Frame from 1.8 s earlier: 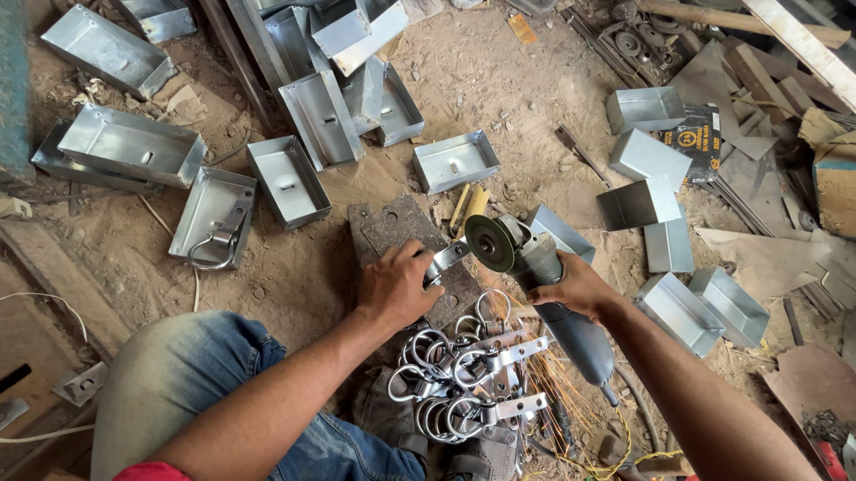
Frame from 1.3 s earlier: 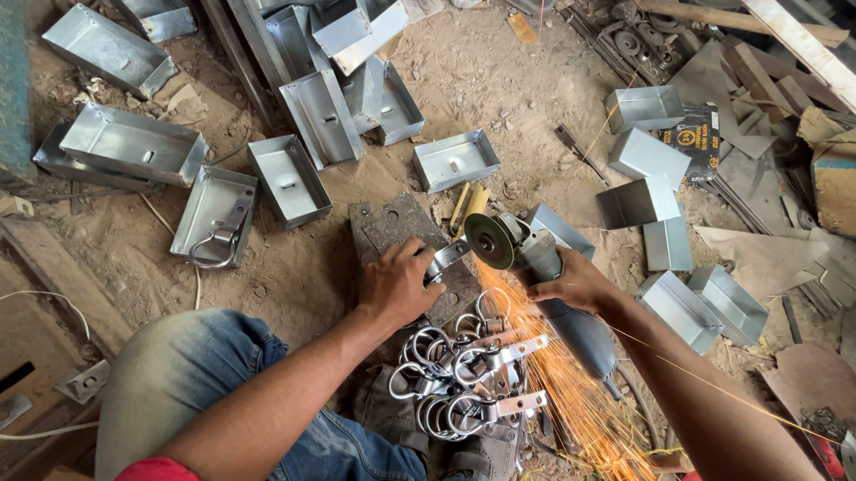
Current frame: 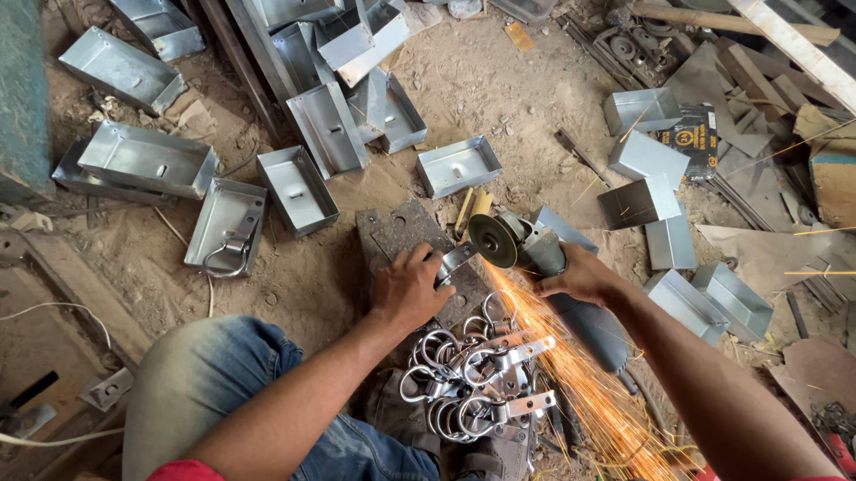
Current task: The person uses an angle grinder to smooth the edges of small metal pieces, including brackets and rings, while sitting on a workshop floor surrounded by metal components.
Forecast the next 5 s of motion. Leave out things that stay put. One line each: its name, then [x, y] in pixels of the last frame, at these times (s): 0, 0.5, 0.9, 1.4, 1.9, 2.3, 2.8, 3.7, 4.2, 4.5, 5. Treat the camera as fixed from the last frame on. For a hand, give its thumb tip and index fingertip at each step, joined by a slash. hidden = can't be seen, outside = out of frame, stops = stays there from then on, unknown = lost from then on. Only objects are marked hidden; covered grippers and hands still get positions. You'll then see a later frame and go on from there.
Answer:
angle grinder: [555, 285] [554, 288] [549, 281] [546, 273] [546, 268] [549, 273] [559, 288] [561, 289] [547, 273] [564, 294] [542, 270]
right hand: [538, 293]/[547, 256] [536, 295]/[551, 258] [532, 290]/[541, 257] [530, 284]/[537, 249] [527, 280]/[532, 247] [532, 285]/[536, 254] [540, 298]/[554, 262] [544, 297]/[558, 259] [529, 282]/[543, 245] [546, 304]/[556, 268] [526, 280]/[533, 253]

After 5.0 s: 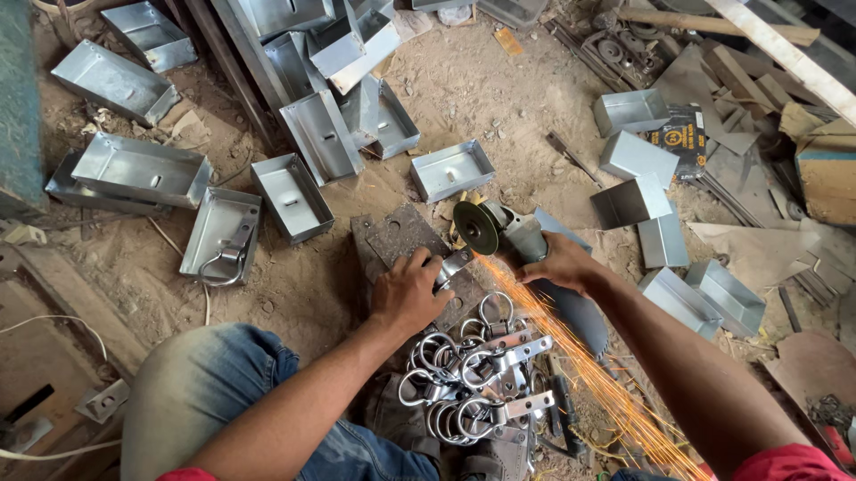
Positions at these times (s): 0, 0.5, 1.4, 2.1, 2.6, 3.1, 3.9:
angle grinder: [538, 270] [558, 289] [554, 298] [556, 299] [552, 295] [549, 300] [547, 300]
left hand: [450, 296]/[438, 262] [444, 291]/[430, 272] [441, 285]/[438, 285] [441, 282]/[437, 288] [443, 289]/[435, 275] [437, 294]/[427, 259] [439, 295]/[429, 262]
right hand: [522, 281]/[528, 253] [540, 293]/[545, 260] [534, 305]/[541, 271] [538, 306]/[542, 274] [536, 301]/[545, 272] [529, 306]/[532, 272] [529, 308]/[530, 276]

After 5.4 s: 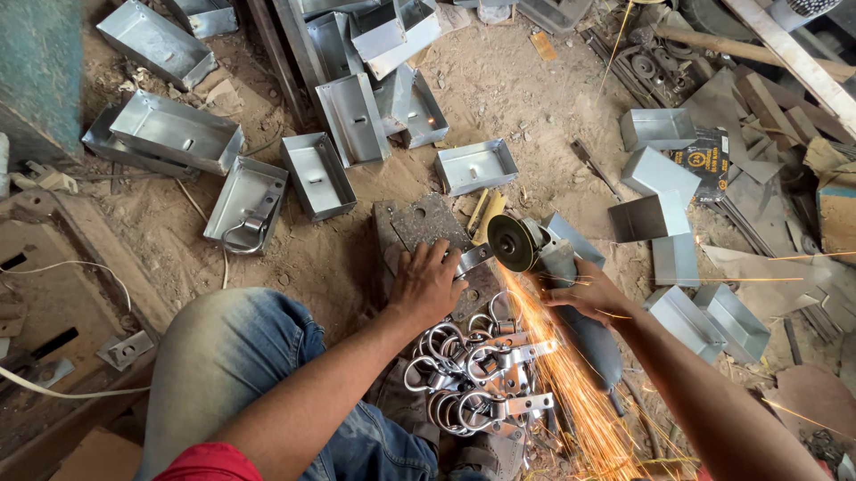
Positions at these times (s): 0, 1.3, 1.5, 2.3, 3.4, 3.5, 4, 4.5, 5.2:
angle grinder: [567, 290] [570, 292] [561, 273] [562, 269] [568, 279] [570, 285] [567, 281] [576, 291] [613, 315]
right hand: [546, 300]/[558, 269] [546, 299]/[559, 269] [539, 286]/[549, 257] [539, 282]/[543, 254] [548, 291]/[551, 262] [551, 296]/[554, 266] [545, 292]/[553, 260] [552, 300]/[564, 270] [595, 317]/[616, 289]

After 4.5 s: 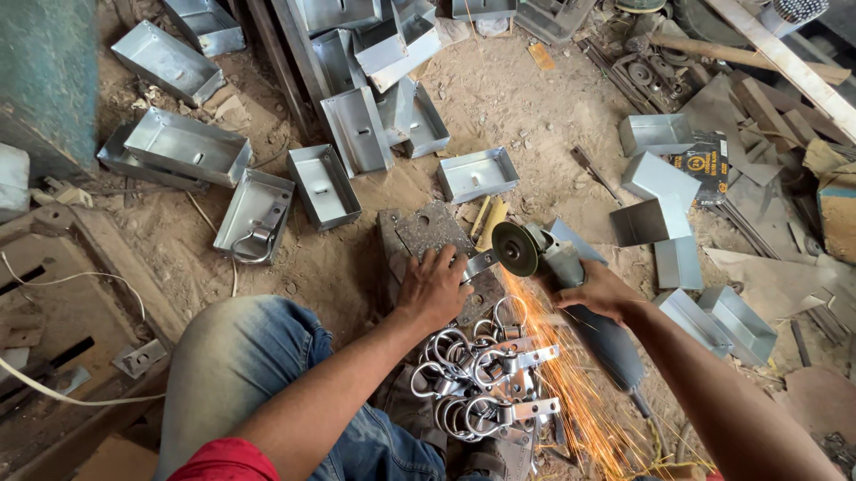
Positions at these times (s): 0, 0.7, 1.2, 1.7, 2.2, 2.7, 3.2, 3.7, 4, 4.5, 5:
angle grinder: [578, 294] [615, 316] [772, 328] [779, 353] [753, 347] [734, 341] [717, 345] [722, 361] [728, 364] stops
shiny metal bracket with ring: [472, 267] [468, 269] [499, 290] [478, 316] [428, 283] [437, 319] [461, 277] [558, 353] [572, 371] [571, 378] [565, 375]
left hand: [468, 290]/[461, 258] [466, 293]/[457, 259] [490, 320]/[486, 265] [455, 297]/[488, 317] [421, 284]/[451, 275] [419, 322]/[461, 311] [466, 278]/[469, 273] [553, 356]/[548, 351] [565, 368]/[560, 380] [558, 362]/[570, 378] [550, 346]/[575, 367]
right hand: [554, 303]/[565, 273] [597, 319]/[617, 291] [753, 324]/[759, 301] [756, 343]/[775, 322] [741, 336]/[754, 327] [723, 333]/[741, 320] [699, 342]/[716, 325] [705, 356]/[720, 341] [711, 359]/[723, 342] [713, 363]/[727, 347] [713, 363]/[728, 347]

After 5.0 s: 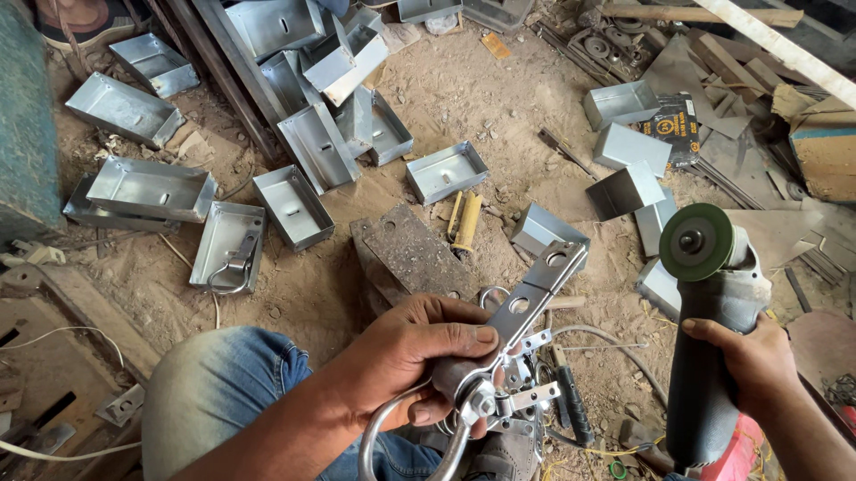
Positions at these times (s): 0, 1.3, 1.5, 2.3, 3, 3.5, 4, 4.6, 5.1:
angle grinder: [710, 330] [704, 330] [704, 330] [707, 319] [702, 326] [706, 324] [689, 321] [655, 314] [587, 278]
shiny metal bracket with ring: [484, 358] [403, 340] [407, 335] [290, 226] [241, 231] stops
shiny metal bracket with ring: [524, 346] [524, 346] [524, 346] [524, 346] [524, 346] [524, 346] [495, 302] [430, 245] [435, 252]
left hand: [480, 332]/[512, 350] [410, 314]/[422, 341] [410, 313]/[426, 333] [294, 264]/[287, 246] [336, 287]/[333, 275] [475, 376]/[474, 369] [452, 276]/[458, 294] [444, 266]/[419, 222] [438, 283]/[428, 240]
right hand: [690, 325]/[706, 307] [685, 322]/[701, 314] [684, 322]/[701, 313] [668, 321]/[668, 324] [686, 323]/[700, 309] [685, 318]/[705, 302] [667, 316]/[685, 301] [636, 313]/[659, 293] [567, 284]/[576, 258]

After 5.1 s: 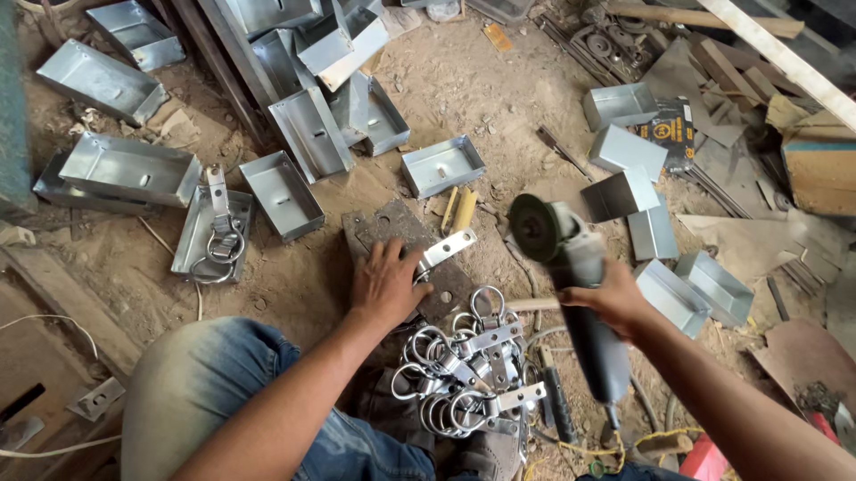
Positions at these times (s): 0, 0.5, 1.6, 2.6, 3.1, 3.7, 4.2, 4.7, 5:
angle grinder: [582, 294] [537, 285] [539, 289] [540, 282] stops
right hand: [562, 300]/[571, 272] [521, 291]/[520, 261] [521, 297]/[525, 265] [521, 294]/[533, 260] [518, 291]/[530, 254] [522, 288]/[532, 250] [517, 290]/[527, 254] stops

